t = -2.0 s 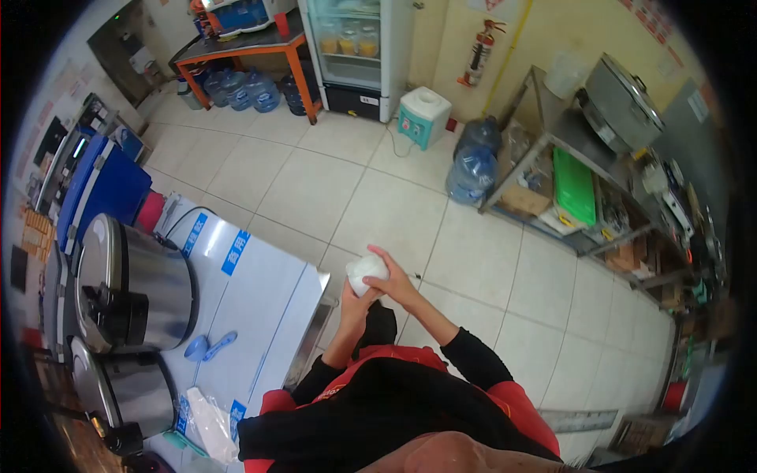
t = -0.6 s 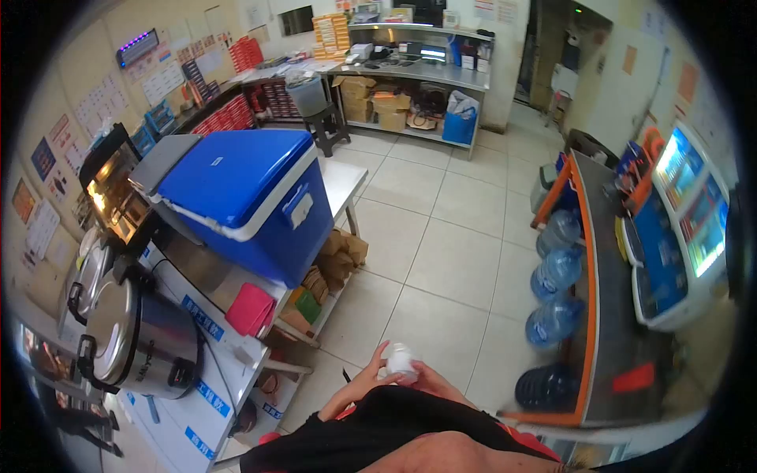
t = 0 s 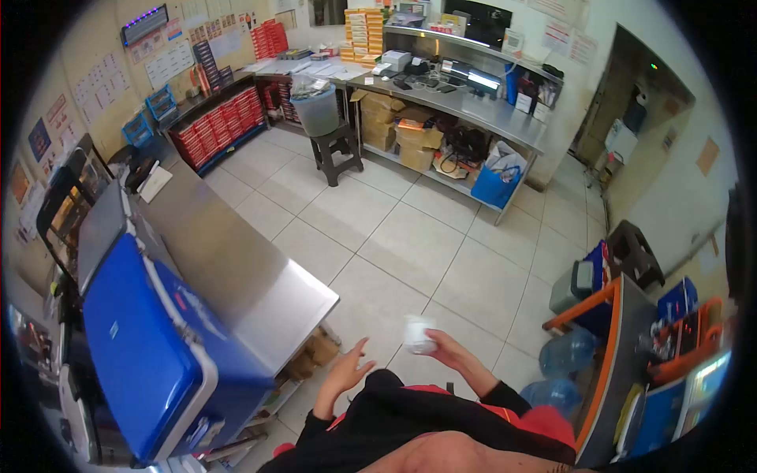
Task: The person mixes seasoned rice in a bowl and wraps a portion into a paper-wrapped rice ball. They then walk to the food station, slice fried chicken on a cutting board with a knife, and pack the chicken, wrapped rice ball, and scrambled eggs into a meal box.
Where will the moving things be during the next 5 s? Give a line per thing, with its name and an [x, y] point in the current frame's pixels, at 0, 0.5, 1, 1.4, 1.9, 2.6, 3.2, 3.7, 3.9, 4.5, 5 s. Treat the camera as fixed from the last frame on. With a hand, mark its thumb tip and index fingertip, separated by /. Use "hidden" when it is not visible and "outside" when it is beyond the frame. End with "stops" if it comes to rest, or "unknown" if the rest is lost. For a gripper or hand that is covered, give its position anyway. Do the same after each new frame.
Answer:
white paper-wrapped rice ball: [419, 336] [366, 184] [314, 125] [255, 104] [246, 81] [269, 67] [314, 55] [326, 61] [328, 61] [327, 59] [320, 57]
left hand: [374, 363]/[365, 339] [337, 204]/[330, 197] [303, 202]/[298, 207] [257, 164]/[257, 171] [244, 81]/[243, 84] [267, 65]/[273, 66] [311, 53]/[318, 57] [323, 57]/[329, 63] [325, 57]/[331, 63] [325, 55]/[330, 62] [319, 53]/[324, 60]
right hand: [424, 331]/[413, 330] [368, 175]/[362, 185] [315, 120]/[311, 128] [256, 99]/[252, 107] [244, 78]/[245, 81] [278, 59]/[282, 58] [373, 65]/[378, 67] [370, 64]/[375, 63] [371, 62]/[375, 61] [383, 75]/[389, 72] [385, 77]/[390, 73]

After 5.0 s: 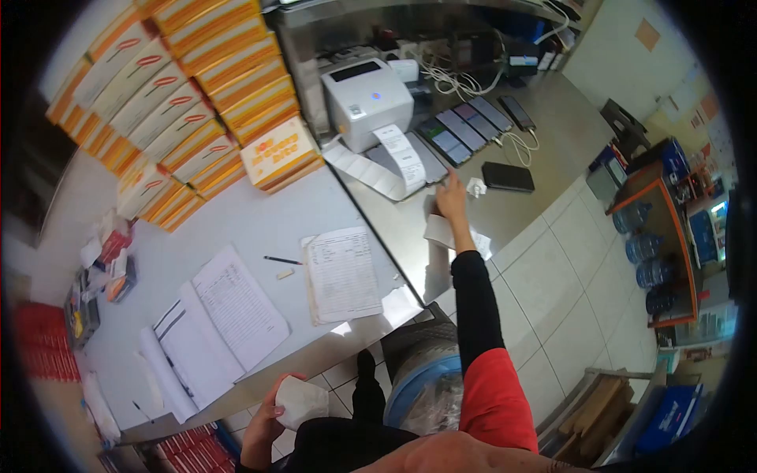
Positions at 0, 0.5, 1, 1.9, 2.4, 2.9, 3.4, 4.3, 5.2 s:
white paper-wrapped rice ball: [302, 402] outside outside outside outside outside outside outside outside
orange and blue cardboard meal box: [108, 471] [108, 471] [108, 471] [107, 472] hidden hidden outside outside outside
left hand: [283, 410]/[299, 378] outside/[188, 472] outside unknown
right hand: [442, 186]/[451, 166] [207, 350]/[196, 346] outside [104, 466]/[101, 466] unknown

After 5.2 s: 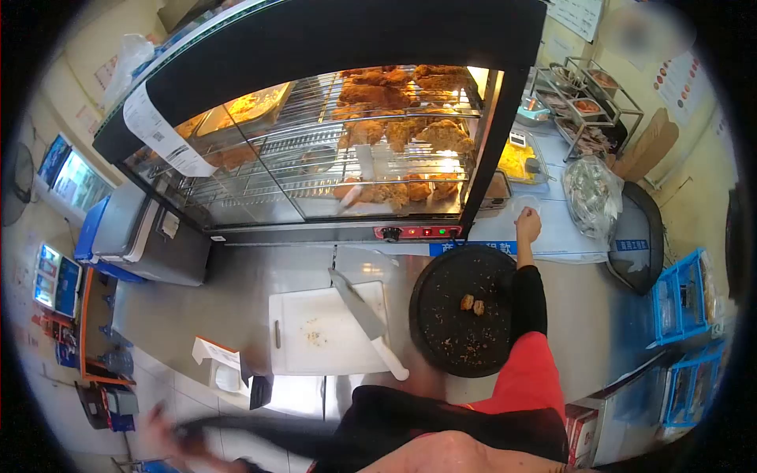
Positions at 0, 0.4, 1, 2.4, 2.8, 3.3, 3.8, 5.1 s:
fried chicken piece: hidden hidden hidden [410, 192] [322, 346] stops
white-handled kitchen knife: [368, 323] [368, 323] [368, 323] [368, 323] [368, 323] [319, 350] [317, 344] [308, 355]
left hand: [204, 394]/[199, 383] [255, 353]/[251, 344] [454, 302]/[451, 289] [282, 384]/[262, 371] [257, 403]/[238, 394] [274, 333]/[270, 320] [302, 313]/[298, 293] [287, 317]/[282, 298]
right hand: [522, 208]/[525, 208] [521, 220]/[527, 216] [476, 291]/[471, 262] [406, 216]/[405, 198] [339, 357]/[326, 343] [333, 378]/[340, 366] [335, 365]/[342, 359] [322, 375]/[330, 371]

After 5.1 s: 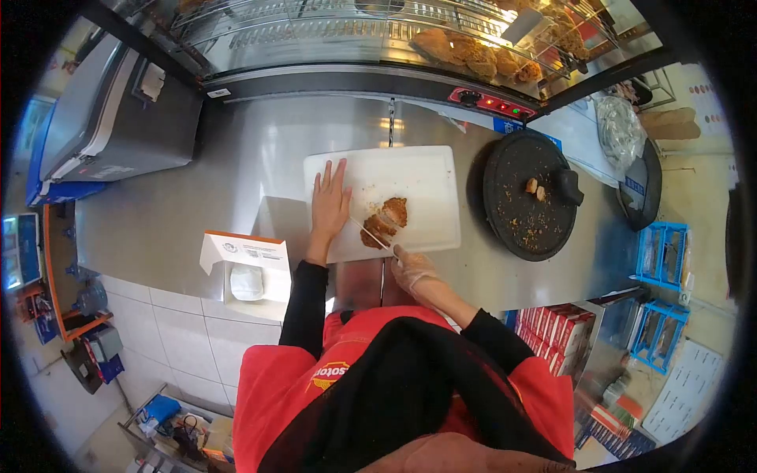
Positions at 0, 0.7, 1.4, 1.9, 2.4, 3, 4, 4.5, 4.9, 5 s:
white paper-wrapped rice ball: [246, 283] [246, 283] [246, 283] [246, 283] [254, 274] [260, 292] [557, 261] [570, 245] stops
orange and blue cardboard meal box: [252, 276] [252, 276] [252, 276] [252, 276] [257, 259] [254, 269] [561, 247] [572, 239] stops
fried chicken piece: [384, 222] [384, 222] [384, 222] [384, 222] [376, 220] [288, 279] [573, 265] [593, 246] stops
white-handled kitchen knife: [371, 234] [384, 224] [391, 203] [434, 179] [443, 194] stops
small dark scoop cup: hidden hidden hidden hidden hidden hidden [669, 157] [597, 89] [589, 86] [586, 86]
left hand: [347, 185]/[341, 159] [353, 175]/[350, 150] [376, 152]/[377, 126] [188, 285]/[166, 275] [238, 278]/[229, 271] [239, 293]/[244, 282] [559, 251]/[552, 244] [609, 227]/[603, 219] [576, 111]/[577, 102] [573, 106]/[574, 101]
right hand: [395, 258]/[398, 252] [410, 252]/[410, 244] [415, 233]/[417, 229] [440, 221]/[455, 202] [364, 237]/[366, 214] [283, 298]/[278, 287] [662, 220]/[667, 210] [599, 97]/[598, 86] [593, 82]/[586, 91] [590, 82]/[584, 92]

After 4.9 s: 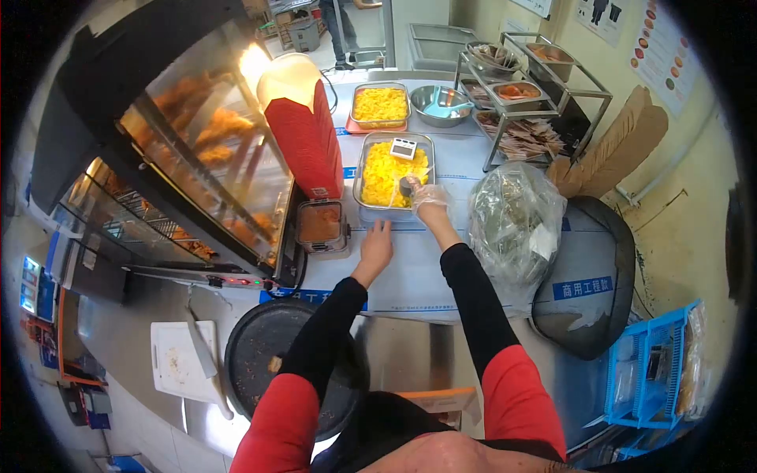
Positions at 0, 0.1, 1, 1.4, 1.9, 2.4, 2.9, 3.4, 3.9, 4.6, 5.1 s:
orange and blue cardboard meal box: [440, 407] [440, 407] [440, 407] [440, 407] [440, 407] [440, 407] [440, 407] [440, 407] [426, 414] [419, 422] [419, 422]
large film-covered glass dish of scrambled eggs: [394, 173] [394, 173] [404, 235] stops
small dark scoop cup: [408, 186] [408, 187] [417, 261] [411, 277] [415, 271] [405, 279] [419, 275] [445, 270] [461, 425] [483, 344] [430, 260]
portion of scrambled eggs: hidden hidden hidden hidden hidden hidden hidden [436, 271] [451, 420] [443, 418] [443, 418]
left hand: [386, 237]/[387, 224] [386, 231]/[388, 222] [395, 282]/[395, 288] [395, 280]/[400, 288] [395, 283]/[399, 289] [396, 282]/[401, 288] [396, 282]/[399, 285] [393, 312]/[395, 316] [402, 402]/[411, 394] [397, 384]/[402, 374] [400, 282]/[402, 285]
right hand: [409, 177]/[420, 193] [408, 179]/[421, 196] [422, 275]/[421, 257] [418, 279]/[409, 267] [418, 281]/[420, 272] [410, 280]/[417, 272] [423, 280]/[424, 270] [433, 275]/[450, 294] [443, 435]/[462, 425] [465, 370]/[491, 348] [426, 268]/[430, 259]

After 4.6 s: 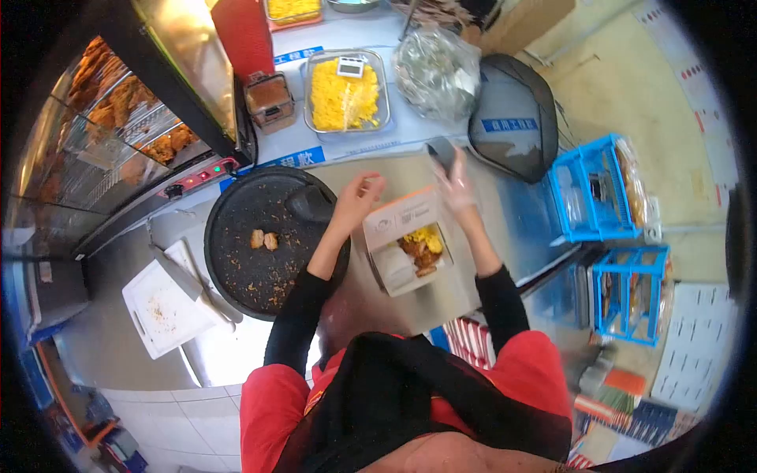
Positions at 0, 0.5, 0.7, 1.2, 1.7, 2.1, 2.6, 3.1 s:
small dark scoop cup: [440, 151] [369, 114] [370, 119] [389, 99] [444, 236] [449, 224] [372, 115] [372, 115]
left hand: [383, 188]/[383, 183] [349, 128]/[351, 132] [349, 130]/[353, 133] [347, 148]/[346, 149] [318, 244]/[323, 231] [310, 265]/[312, 251] [316, 275]/[315, 262] [360, 268]/[353, 263]
right hand: [434, 167]/[449, 147] [369, 112]/[370, 105] [373, 123]/[377, 119] [378, 108]/[393, 101] [442, 247]/[453, 230] [444, 230]/[453, 220] [390, 101]/[404, 91] [443, 53]/[442, 50]

